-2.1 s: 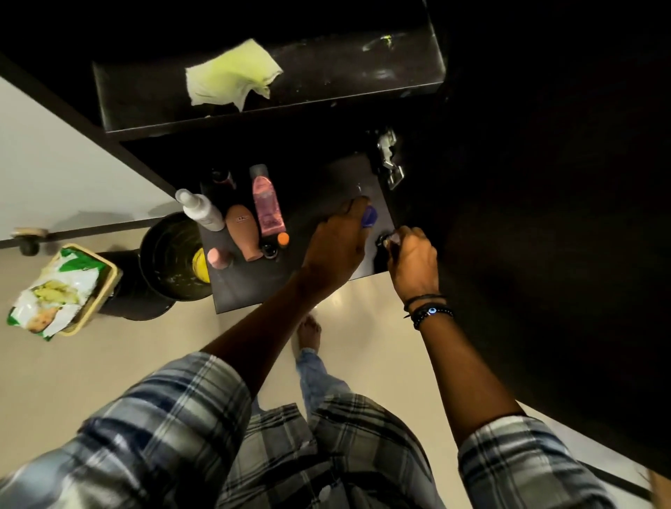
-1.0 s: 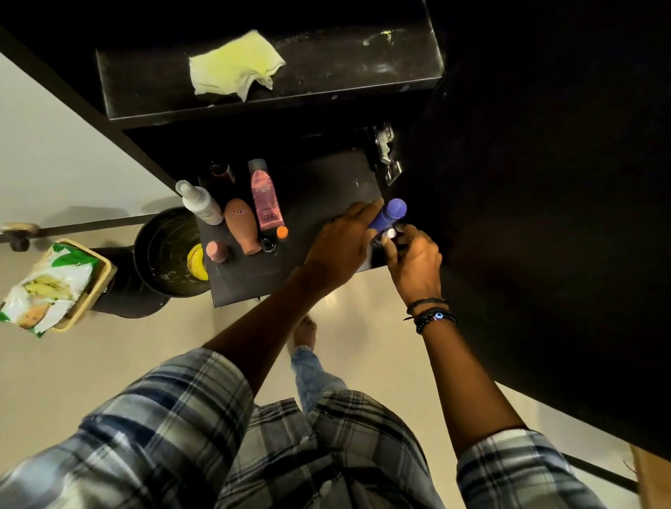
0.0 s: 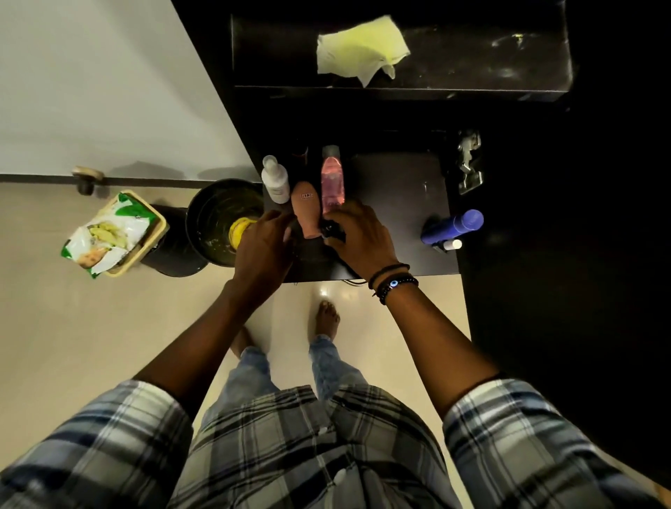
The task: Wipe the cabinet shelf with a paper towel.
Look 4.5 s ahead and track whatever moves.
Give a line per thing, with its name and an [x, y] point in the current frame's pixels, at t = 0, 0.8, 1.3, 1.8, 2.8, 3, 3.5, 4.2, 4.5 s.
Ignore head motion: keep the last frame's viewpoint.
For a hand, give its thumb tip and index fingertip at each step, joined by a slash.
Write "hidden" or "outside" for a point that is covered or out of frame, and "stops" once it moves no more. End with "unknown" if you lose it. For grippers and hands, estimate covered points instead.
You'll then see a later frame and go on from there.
small pink-capped bottle: [312, 217] [369, 196] [409, 196] [417, 198] stops
tiny black bottle: [328, 228] [408, 173] [425, 187] [427, 188] stops
peach-colored bottle: [306, 208] [306, 208] [306, 208] [306, 208] [308, 200] [326, 197] [386, 178] [397, 180] [397, 180]
pink tube with gray cap: [332, 180] [332, 180] [332, 180] [332, 180] [329, 177] [332, 158] [407, 139] [404, 135] [423, 156]
left hand: [293, 234]/[297, 219] [366, 199]/[367, 189] [408, 196]/[409, 194] [421, 196]/[417, 186] [322, 218]/[297, 205] [332, 215]/[310, 207] [381, 191]/[364, 180] [368, 186]/[362, 186] [302, 201]/[279, 206]
right hand: [327, 236]/[328, 217] [416, 174]/[425, 159] [425, 193]/[438, 170] [431, 190]/[442, 172] [326, 183]/[339, 177] [342, 161]/[354, 161] [401, 137]/[419, 137] [409, 145]/[414, 142] [320, 167]/[325, 134]

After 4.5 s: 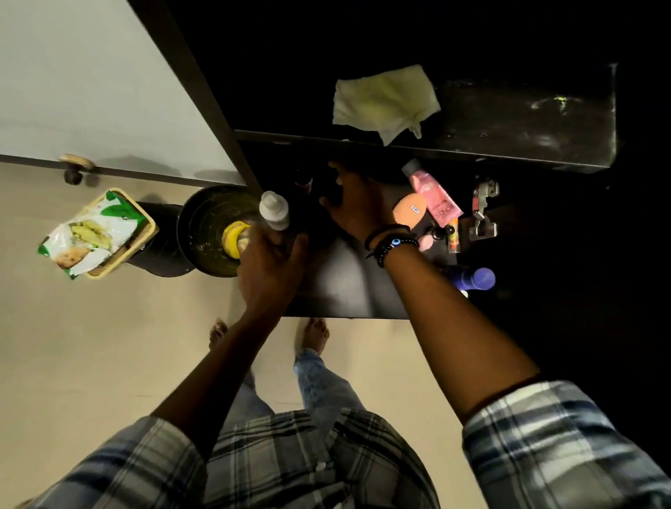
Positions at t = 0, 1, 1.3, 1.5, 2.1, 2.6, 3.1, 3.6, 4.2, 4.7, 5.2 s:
yellowish paper towel: [385, 102] [385, 102] [385, 102] [385, 102] [385, 102] [385, 102] [354, 140] [319, 271] [361, 172] [333, 201] [286, 237]
white spray bottle: [274, 210] [339, 259] [394, 273] [415, 273] [423, 279] stops
dark bottle with red label: [303, 182] [392, 257] [430, 299] [438, 299] [440, 294] [438, 295] stops
left hand: [302, 237]/[276, 239] [356, 270]/[339, 250] [407, 287]/[395, 270] [421, 289]/[415, 264] [426, 287]/[424, 256] [351, 273]/[343, 249] [296, 275]/[288, 259] [273, 289]/[258, 263] [265, 274]/[269, 262] [252, 256]/[258, 242] [250, 258]/[261, 251]
right hand: [325, 199]/[333, 163] [381, 266]/[395, 250] [419, 303]/[438, 290] [429, 301]/[443, 293] [426, 303]/[446, 295] [418, 223]/[457, 205] [362, 156]/[369, 151] [329, 292]/[328, 268] [333, 184]/[366, 170] [312, 218]/[334, 207] [285, 266]/[288, 248]

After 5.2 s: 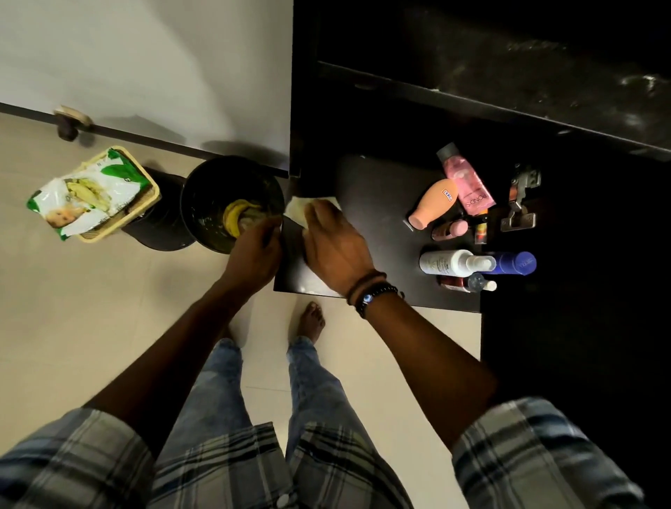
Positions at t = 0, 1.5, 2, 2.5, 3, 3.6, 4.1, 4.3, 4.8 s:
yellowish paper towel: [312, 211] [382, 236] [377, 242] [390, 148] [324, 271] [361, 223] [303, 265] [358, 287] [449, 195]
left hand: [278, 227]/[287, 222] [282, 248]/[287, 235] [281, 246]/[285, 233] [278, 236]/[283, 228] [285, 240]/[288, 229] [284, 248]/[285, 229] [275, 260]/[280, 243] [275, 273]/[279, 250] [328, 239]/[340, 206]
right hand: [311, 240]/[313, 224] [360, 259]/[380, 238] [357, 267]/[375, 242] [374, 165]/[391, 150] [315, 299]/[325, 269] [347, 246]/[361, 224] [303, 307]/[303, 271] [368, 317]/[363, 288] [468, 239]/[467, 199]

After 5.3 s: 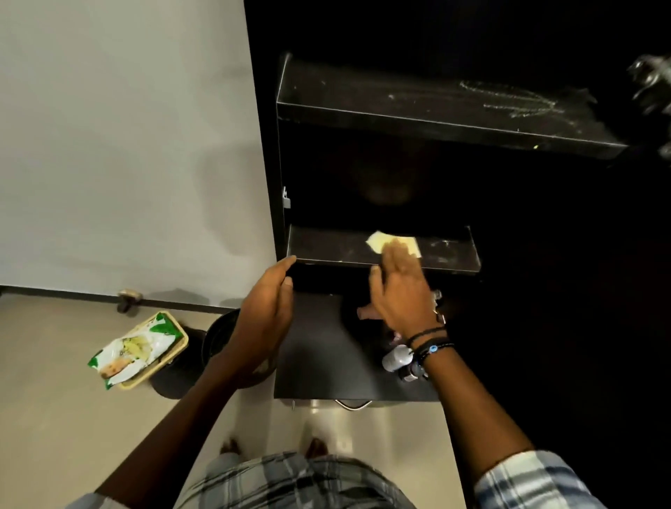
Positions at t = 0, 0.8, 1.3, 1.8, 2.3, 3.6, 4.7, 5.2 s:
yellowish paper towel: [393, 245] [450, 231] [423, 230] [387, 246] [343, 229] [451, 230] hidden [446, 227]
left hand: [289, 277]/[294, 255] [316, 246]/[316, 226] [325, 236]/[311, 218] [323, 234]/[312, 214] [315, 200]/[310, 182] [329, 204]/[326, 170] [329, 151]/[349, 98] [322, 153]/[344, 97]
right hand: [377, 268]/[390, 248] [433, 243]/[439, 250] [399, 244]/[415, 238] [359, 281]/[379, 256] [316, 248]/[322, 226] [444, 255]/[448, 230] [308, 260]/[295, 241] [447, 245]/[443, 231]

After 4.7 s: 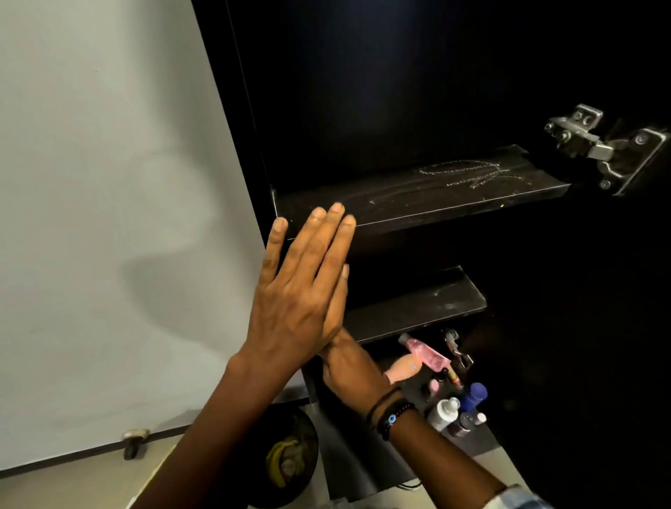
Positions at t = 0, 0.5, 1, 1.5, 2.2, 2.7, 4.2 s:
yellowish paper towel: hidden [441, 274] [438, 289] [486, 178] [431, 155] [496, 142] [457, 177]
left hand: [335, 263]/[341, 218] [326, 264]/[335, 217] [330, 260]/[336, 215] [323, 209]/[327, 152] [280, 191]/[318, 126] [282, 188]/[221, 133] [382, 168]/[396, 124]
right hand: [329, 350]/[310, 335] [448, 291]/[439, 278] [445, 313]/[438, 302] [525, 196]/[501, 172] [424, 176]/[412, 158] [502, 155]/[494, 161] [458, 200]/[449, 191]

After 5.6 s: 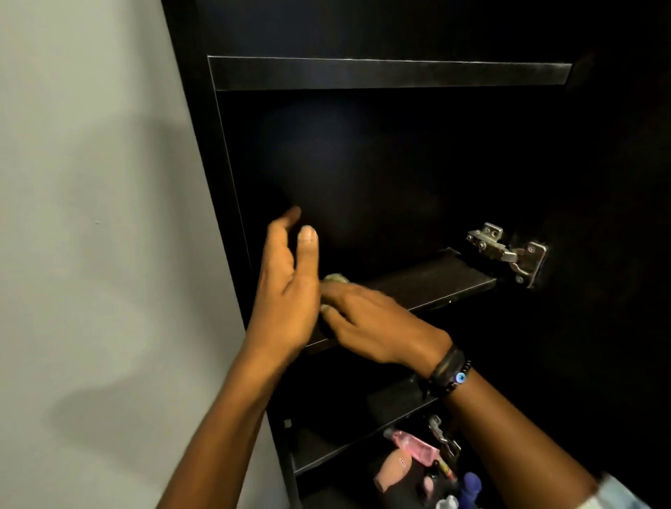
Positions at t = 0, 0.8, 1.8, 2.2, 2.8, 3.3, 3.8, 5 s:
yellowish paper towel: [334, 283] [424, 289] [333, 43] [485, 48] [485, 41] [486, 46] [480, 47] hidden
left hand: [309, 229]/[301, 203] [334, 254]/[335, 232] outside [310, 9]/outside outside [359, 2]/[363, 5] outside/[362, 1] outside
right hand: [321, 309]/[299, 288] [453, 303]/[424, 290] [357, 44]/[297, 22] [496, 34]/[494, 74] [490, 32]/[487, 81] [499, 33]/[501, 78] [508, 30]/[495, 78] [268, 35]/[301, 87]

